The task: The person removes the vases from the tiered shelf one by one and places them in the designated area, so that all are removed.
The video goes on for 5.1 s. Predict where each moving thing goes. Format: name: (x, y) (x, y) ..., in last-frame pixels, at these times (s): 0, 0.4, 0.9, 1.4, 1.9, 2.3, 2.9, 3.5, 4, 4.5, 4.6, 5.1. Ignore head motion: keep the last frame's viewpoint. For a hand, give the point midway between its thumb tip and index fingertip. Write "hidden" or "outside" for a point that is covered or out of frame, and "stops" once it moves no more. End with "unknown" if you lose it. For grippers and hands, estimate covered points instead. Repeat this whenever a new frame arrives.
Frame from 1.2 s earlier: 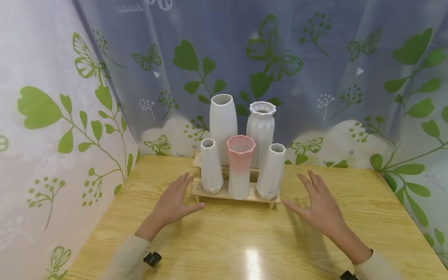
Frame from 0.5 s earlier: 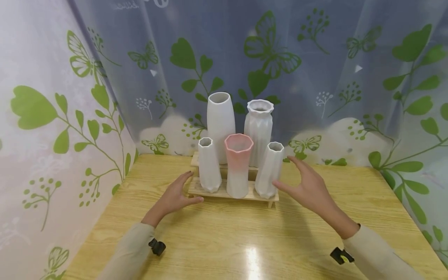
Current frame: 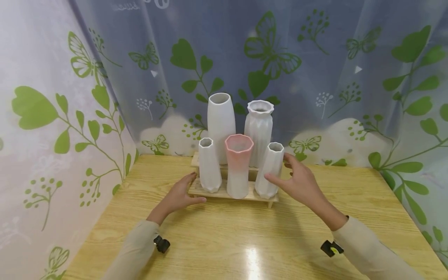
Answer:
small white ribbed tapered vase: (270, 170) (270, 170) (270, 171) (271, 171) (277, 170) (283, 170) (294, 166) (310, 163) (322, 160) (331, 160) (335, 160) (347, 157)
right hand: (271, 162) (268, 163) (267, 165) (268, 166) (274, 164) (280, 163) (290, 161) (307, 158) (318, 155) (327, 155) (329, 155) (341, 154)

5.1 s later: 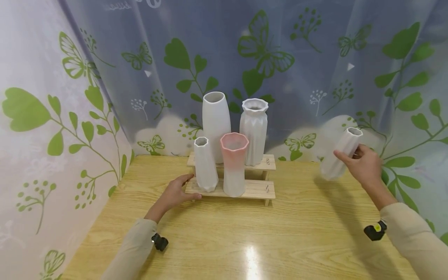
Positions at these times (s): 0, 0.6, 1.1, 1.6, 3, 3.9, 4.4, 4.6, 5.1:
small white ribbed tapered vase: (341, 154) (352, 156) (360, 157) (366, 161) stops
right hand: (335, 151) (345, 154) (354, 154) (361, 155) (368, 158) (352, 156) (331, 154) (323, 154) (301, 154)

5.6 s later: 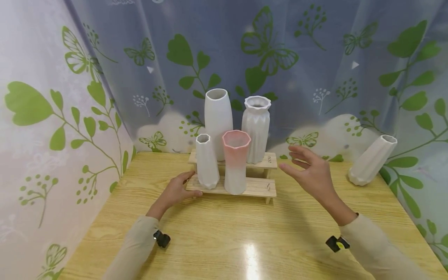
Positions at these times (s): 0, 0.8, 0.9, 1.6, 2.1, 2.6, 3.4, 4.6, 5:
pink and white flared vase: (236, 163) (236, 163) (236, 163) (236, 163) (236, 163) (236, 163) (238, 164) (265, 164) (276, 163)
right hand: (282, 155) (250, 159) (247, 160) (236, 160) (234, 161) (234, 161) (236, 161) (261, 163) (272, 161)

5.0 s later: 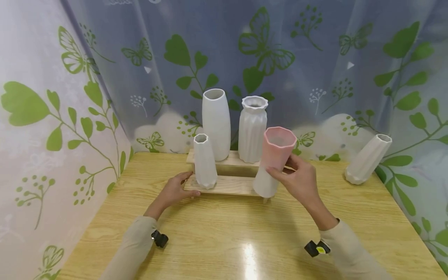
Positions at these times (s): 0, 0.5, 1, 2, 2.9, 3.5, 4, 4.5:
pink and white flared vase: (274, 163) (286, 160) (296, 158) (317, 153) (333, 153) (336, 154) stops
right hand: (270, 161) (281, 158) (291, 157) (310, 152) (325, 151) (328, 151) stops

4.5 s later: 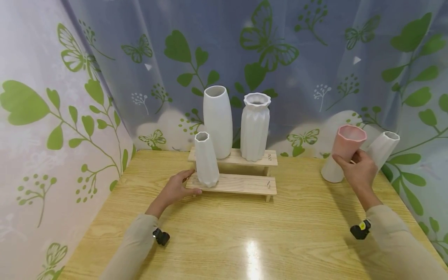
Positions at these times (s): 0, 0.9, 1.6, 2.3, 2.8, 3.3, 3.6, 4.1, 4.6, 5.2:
right hand: (334, 152) (339, 153) (343, 160) (322, 158) (300, 156) (276, 155) (260, 157) (236, 159) (218, 160) (207, 158)

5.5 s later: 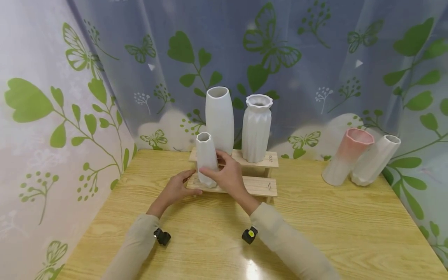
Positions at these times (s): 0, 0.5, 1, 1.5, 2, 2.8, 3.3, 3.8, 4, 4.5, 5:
small white ribbed tapered vase: (206, 160) (207, 161) (207, 160) (208, 158) (213, 158) (229, 164) (242, 165) (256, 164) (263, 164) (279, 162) (291, 158)
right hand: (207, 158) (207, 159) (207, 159) (208, 157) (213, 158) (229, 163) (241, 164) (256, 164) (262, 163) (278, 161) (289, 157)

